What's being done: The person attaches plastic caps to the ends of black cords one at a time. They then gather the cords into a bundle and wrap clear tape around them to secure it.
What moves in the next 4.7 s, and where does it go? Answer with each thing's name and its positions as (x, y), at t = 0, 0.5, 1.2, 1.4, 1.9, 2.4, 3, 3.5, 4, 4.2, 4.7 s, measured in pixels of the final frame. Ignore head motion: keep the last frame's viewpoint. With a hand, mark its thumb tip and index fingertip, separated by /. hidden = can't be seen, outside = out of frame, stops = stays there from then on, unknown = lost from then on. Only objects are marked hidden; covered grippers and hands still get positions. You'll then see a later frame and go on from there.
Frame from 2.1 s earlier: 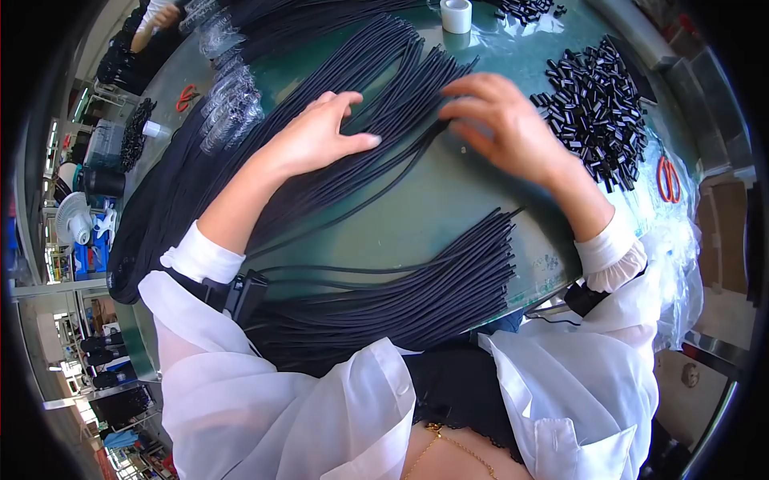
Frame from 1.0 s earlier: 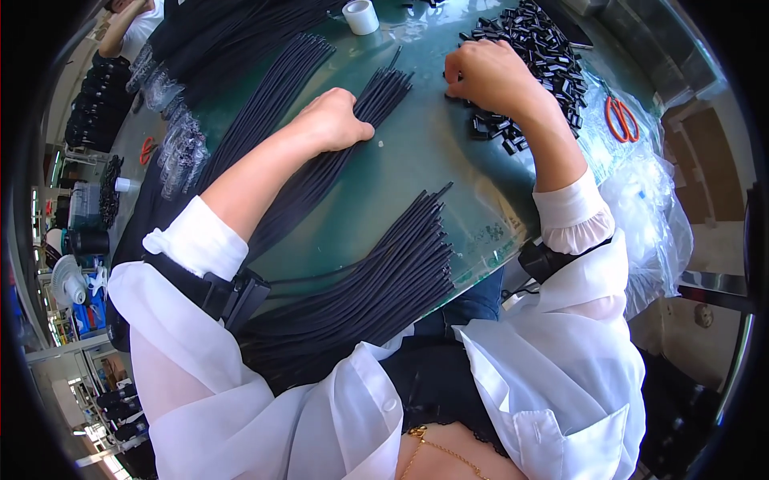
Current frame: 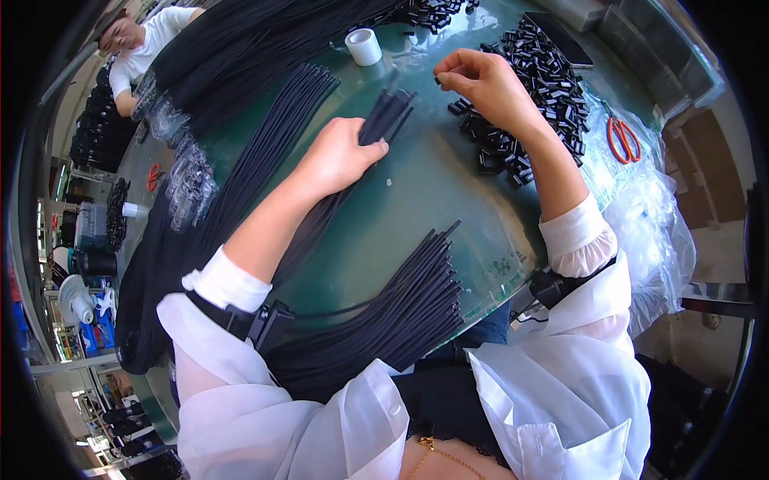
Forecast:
bundle of black cords: (370, 134) (343, 120) (355, 125) (350, 124) (337, 116) (338, 119) (328, 113) (336, 119) (341, 119) stops
single black cord: hidden (384, 112) (392, 131) (391, 149) (373, 142) stops
single black cord: hidden hidden hidden hidden (366, 105) (367, 110) (383, 123) (375, 128) stops
black plastic cap: (437, 79) (408, 96) (377, 142) (382, 164) (369, 161) stops
black plastic cap: hidden hidden hidden hidden (467, 55) (376, 94) (365, 132) (359, 140) stops
left hand: (386, 149)/(377, 148) (371, 125)/(372, 136) (379, 135)/(374, 153) (375, 130)/(369, 148) (364, 123)/(359, 137) (369, 123)/(366, 134) (355, 117)/(358, 124) (366, 123)/(367, 133) (373, 125)/(369, 139) (373, 123)/(366, 140) (370, 121)/(373, 136)
right hand: (442, 77)/(441, 74) (416, 90)/(415, 95) (385, 141)/(381, 141) (409, 141)/(405, 143) (480, 59)/(481, 53) (404, 85)/(407, 91) (406, 107)/(411, 114) (463, 78)/(466, 71) (465, 82)/(467, 75) (466, 77)/(469, 70) (462, 80)/(462, 69)

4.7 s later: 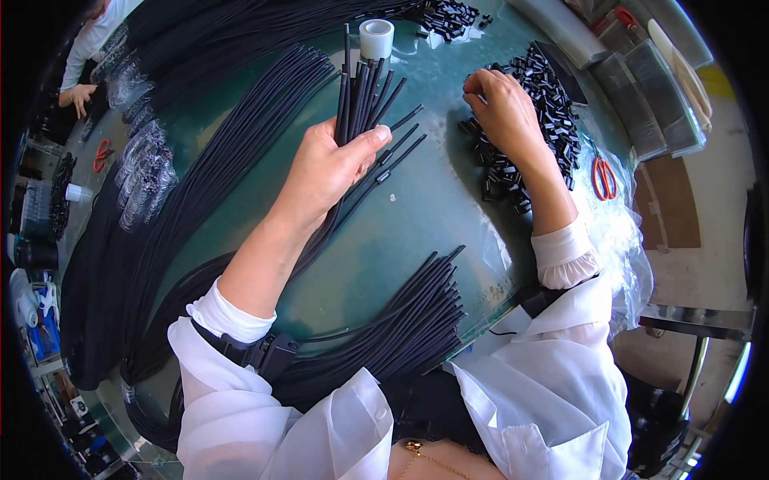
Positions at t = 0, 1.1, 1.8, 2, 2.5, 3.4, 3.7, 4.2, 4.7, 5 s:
black plastic cap: (469, 82) (397, 141) hidden hidden hidden hidden hidden hidden hidden hidden
black plastic cap: hidden hidden (463, 109) (440, 100) (397, 151) hidden hidden hidden hidden hidden
black plastic cap: hidden hidden hidden hidden hidden (435, 111) (430, 126) (421, 122) (404, 144) (396, 151)
left hand: (388, 127)/(384, 144) (391, 140)/(389, 154) (382, 128)/(373, 136) (383, 129)/(376, 137) (401, 139)/(390, 152) (387, 133)/(380, 141) stops
right hand: (471, 98)/(473, 87) (403, 138)/(398, 140) (466, 111)/(467, 101) (443, 99)/(435, 95) (401, 146)/(397, 143) (442, 117)/(436, 107) (439, 126)/(430, 117) (431, 113)/(423, 109) (416, 139)/(417, 135) (403, 146)/(402, 155)

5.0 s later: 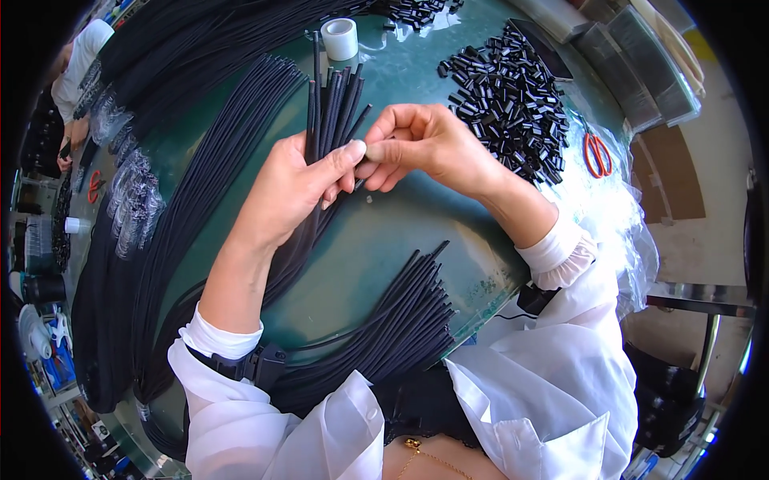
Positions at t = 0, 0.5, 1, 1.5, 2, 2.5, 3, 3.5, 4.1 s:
black plastic cap: hidden (446, 107) (400, 120) (359, 156) hidden hidden hidden hidden hidden
black plastic cap: hidden hidden hidden hidden (449, 94) (402, 90) (401, 104) (409, 102) (407, 121)
left hand: (360, 150)/(357, 163) (352, 137)/(347, 146) (353, 139)/(348, 148) (361, 156)/(358, 166) (346, 132)/(352, 145) (357, 137)/(360, 153) (364, 141)/(365, 154) (357, 138)/(355, 145) (358, 141)/(356, 150)
right hand: (370, 147)/(371, 155) (456, 104)/(463, 95) (409, 115)/(405, 110) (366, 155)/(363, 152) (453, 93)/(452, 81) (416, 81)/(401, 79) (414, 83)/(403, 81) (416, 92)/(400, 93) (412, 119)/(399, 111)

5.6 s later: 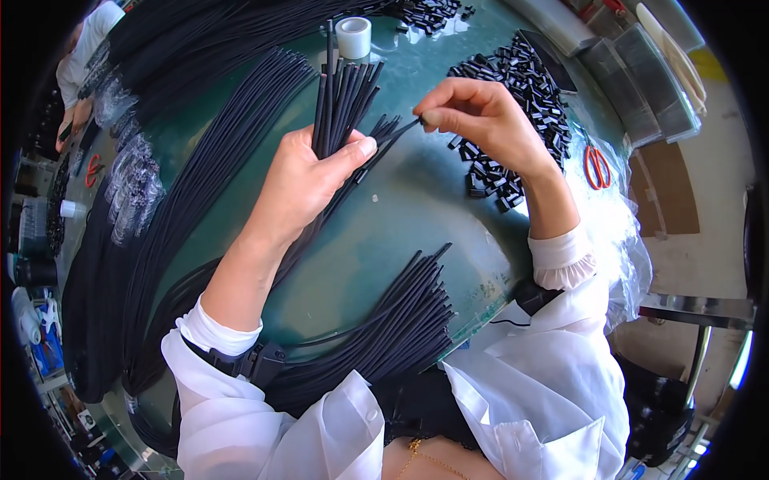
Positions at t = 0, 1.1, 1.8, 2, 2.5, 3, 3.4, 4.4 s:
black plastic cap: (423, 119) (373, 148) hidden hidden hidden hidden hidden hidden
black plastic cap: hidden hidden hidden hidden (428, 94) (407, 109) (382, 151) hidden
left hand: (369, 144)/(364, 152) (370, 146)/(369, 156) (351, 124)/(353, 139) (359, 131)/(357, 145) (367, 134)/(360, 147) (367, 136)/(361, 151) (373, 149)/(367, 168) (364, 133)/(361, 149)
right hand: (429, 116)/(420, 111) (379, 141)/(378, 140) (479, 100)/(482, 96) (466, 101)/(472, 97) (435, 96)/(437, 95) (416, 101)/(415, 106) (391, 147)/(390, 147) (424, 87)/(413, 95)

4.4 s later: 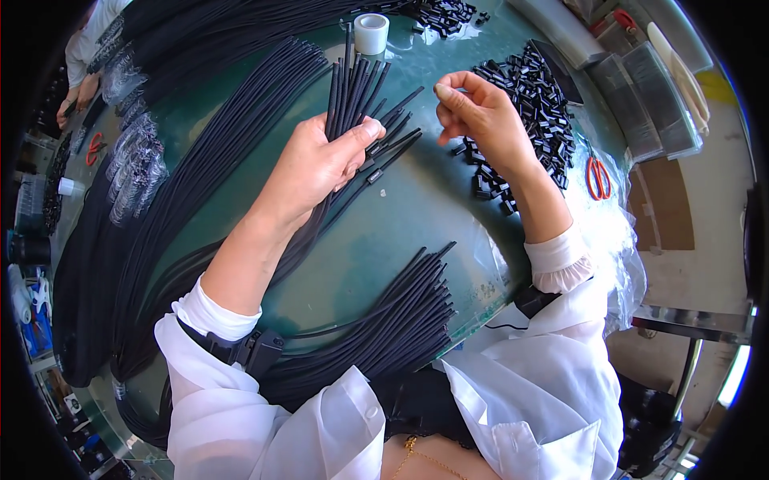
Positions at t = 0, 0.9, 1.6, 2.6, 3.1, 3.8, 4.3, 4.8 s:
bundle of black cords: (347, 114) (357, 118) (351, 119) (341, 114) (346, 115) (366, 126) (343, 115) (353, 120)
black plastic cap: (437, 90) (419, 112) (385, 133) hidden hidden hidden hidden hidden
black plastic cap: hidden hidden hidden (439, 112) (443, 122) (402, 144) hidden hidden
black plastic cap: hidden hidden hidden hidden hidden hidden (443, 133) (433, 121)
left hand: (381, 126)/(376, 142) (386, 129)/(383, 144) (377, 125)/(374, 152) (380, 134)/(369, 140) (382, 141)/(374, 147) (394, 145)/(392, 160) (376, 130)/(373, 143) (390, 142)/(382, 153)
right hand: (442, 87)/(428, 94) (425, 92)/(416, 104) (399, 125)/(386, 133) (445, 107)/(437, 105) (447, 116)/(439, 115) (412, 131)/(412, 124) (451, 133)/(447, 124) (437, 124)/(428, 113)

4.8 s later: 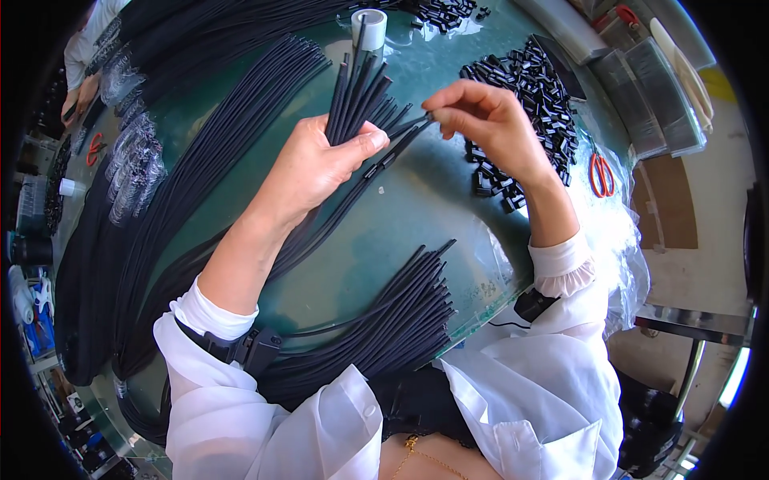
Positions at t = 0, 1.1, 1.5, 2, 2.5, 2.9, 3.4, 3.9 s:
bundle of black cords: (348, 116) (348, 114) (349, 114) (353, 113) (356, 118) (359, 121) (333, 104) (342, 111)
black plastic cap: hidden hidden (466, 86) (413, 112) (413, 115) (395, 139) hidden hidden
left hand: (386, 139)/(378, 150) (382, 130)/(368, 146) (384, 129)/(368, 147) (380, 126)/(367, 145) (382, 126)/(371, 148) (386, 134)/(379, 158) (364, 110)/(367, 125) (376, 129)/(371, 135)
right hand: (435, 119)/(425, 109) (480, 88)/(484, 80) (470, 91)/(478, 85) (422, 99)/(419, 108) (419, 105)/(416, 113) (400, 137)/(397, 140) (494, 93)/(498, 83) (428, 93)/(423, 94)

